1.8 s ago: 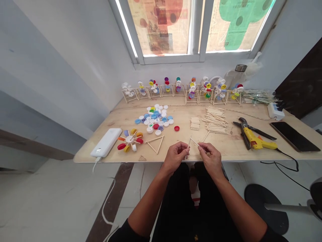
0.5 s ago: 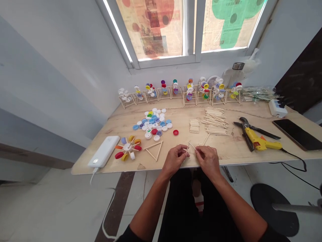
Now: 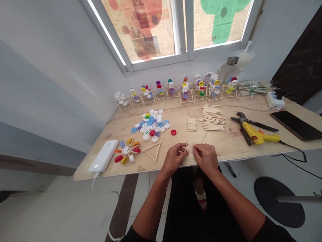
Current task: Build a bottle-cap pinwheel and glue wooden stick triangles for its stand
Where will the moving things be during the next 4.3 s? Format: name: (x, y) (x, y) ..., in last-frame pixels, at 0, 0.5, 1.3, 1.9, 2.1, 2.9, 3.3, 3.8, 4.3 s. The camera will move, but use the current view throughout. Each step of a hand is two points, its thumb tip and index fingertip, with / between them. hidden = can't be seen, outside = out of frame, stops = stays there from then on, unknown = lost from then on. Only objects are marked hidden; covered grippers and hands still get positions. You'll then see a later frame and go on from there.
left hand: (188, 154)/(188, 147) (188, 149)/(187, 148) (187, 147)/(187, 148) (186, 146)/(187, 148) (186, 146)/(187, 148) (187, 145)/(186, 149) stops
right hand: (194, 149)/(192, 149) (194, 150)/(192, 150) (193, 150)/(193, 150) (193, 149)/(192, 149) (193, 150)/(192, 150) (193, 150)/(192, 150) (193, 150)/(191, 149) (260, 138)/(257, 130) (264, 140)/(255, 130)

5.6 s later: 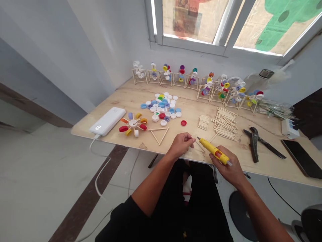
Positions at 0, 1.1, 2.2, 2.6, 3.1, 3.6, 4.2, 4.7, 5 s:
yellow hot glue gun: (215, 152) (211, 152) (213, 152) (216, 149) (214, 158) (261, 154) (259, 153) (264, 156) (264, 156)
right hand: (212, 155)/(215, 158) (210, 156)/(213, 157) (211, 155)/(214, 157) (214, 153)/(216, 156) (216, 162)/(213, 153) (263, 160)/(261, 150) (268, 162)/(265, 150) (207, 151)/(204, 147) (200, 148)/(198, 147)

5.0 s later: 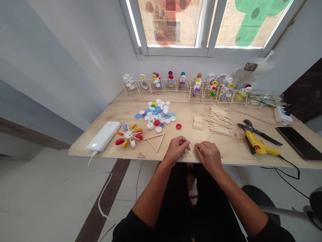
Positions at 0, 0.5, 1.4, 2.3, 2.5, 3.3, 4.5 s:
right hand: (197, 148)/(195, 148) (198, 147)/(197, 148) (198, 147)/(196, 148) (198, 148)/(196, 148) (198, 147)/(196, 148) (198, 148)/(197, 146) (213, 145)/(211, 144)

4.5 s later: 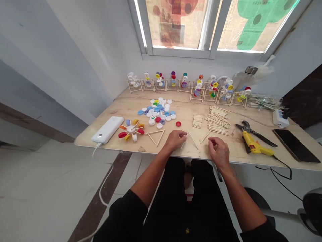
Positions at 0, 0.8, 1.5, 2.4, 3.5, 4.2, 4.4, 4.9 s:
thin wooden stick: (185, 141) (184, 140) (183, 141) (192, 136) (185, 139) stops
thin wooden stick: (205, 137) (205, 138) (200, 136) (213, 138) hidden hidden hidden hidden
left hand: (185, 139)/(188, 136) (180, 150)/(184, 143) (178, 149)/(182, 143) (182, 143)/(184, 140) (178, 143)/(178, 145) stops
right hand: (209, 142)/(208, 141) (212, 135)/(209, 133) (211, 134)/(210, 136) (224, 143)/(223, 145) (229, 137)/(229, 140) (251, 130)/(249, 131) (242, 132)/(241, 132) (225, 133)/(224, 134)

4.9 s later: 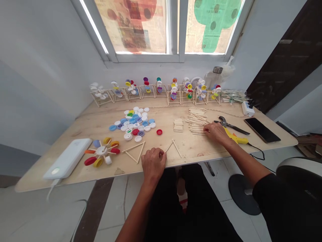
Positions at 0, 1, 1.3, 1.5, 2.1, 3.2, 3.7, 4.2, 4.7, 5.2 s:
thin wooden stick: hidden hidden hidden hidden hidden (185, 153) (183, 154) (177, 156) stops
left hand: (163, 154)/(163, 156) (163, 154)/(163, 156) (163, 153)/(163, 156) (163, 153)/(163, 156) (163, 153)/(163, 153) (158, 161)/(162, 158) (163, 162)/(166, 159) (165, 161)/(168, 158) stops
right hand: (206, 131)/(205, 133) (204, 130)/(205, 132) (206, 129)/(206, 131) (208, 127)/(209, 129) (210, 128)/(211, 129) (194, 155)/(195, 157) (192, 156)/(193, 158) (187, 153)/(190, 156) (185, 152)/(187, 155) (185, 152)/(187, 155)

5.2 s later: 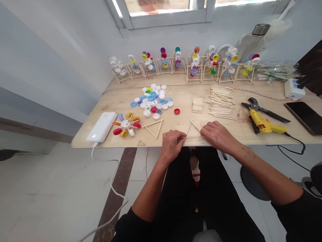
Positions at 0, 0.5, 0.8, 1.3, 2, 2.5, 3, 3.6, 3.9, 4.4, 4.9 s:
left hand: (183, 140)/(186, 138) (184, 138)/(186, 139) (184, 138)/(185, 140) (184, 138)/(186, 140) (184, 138)/(186, 140) (184, 138)/(186, 140) (182, 140)/(186, 138) (182, 140)/(186, 138) (183, 140)/(186, 137) (183, 138)/(185, 136) (192, 135)/(192, 136)
right hand: (204, 133)/(206, 137) (206, 137)/(204, 136) (206, 137)/(203, 137) (207, 137)/(203, 136) (208, 137)/(204, 136) (207, 136)/(204, 134) (207, 135)/(203, 134) (207, 134)/(203, 134) (207, 134)/(203, 133) (207, 134)/(204, 133) (212, 132)/(207, 130)

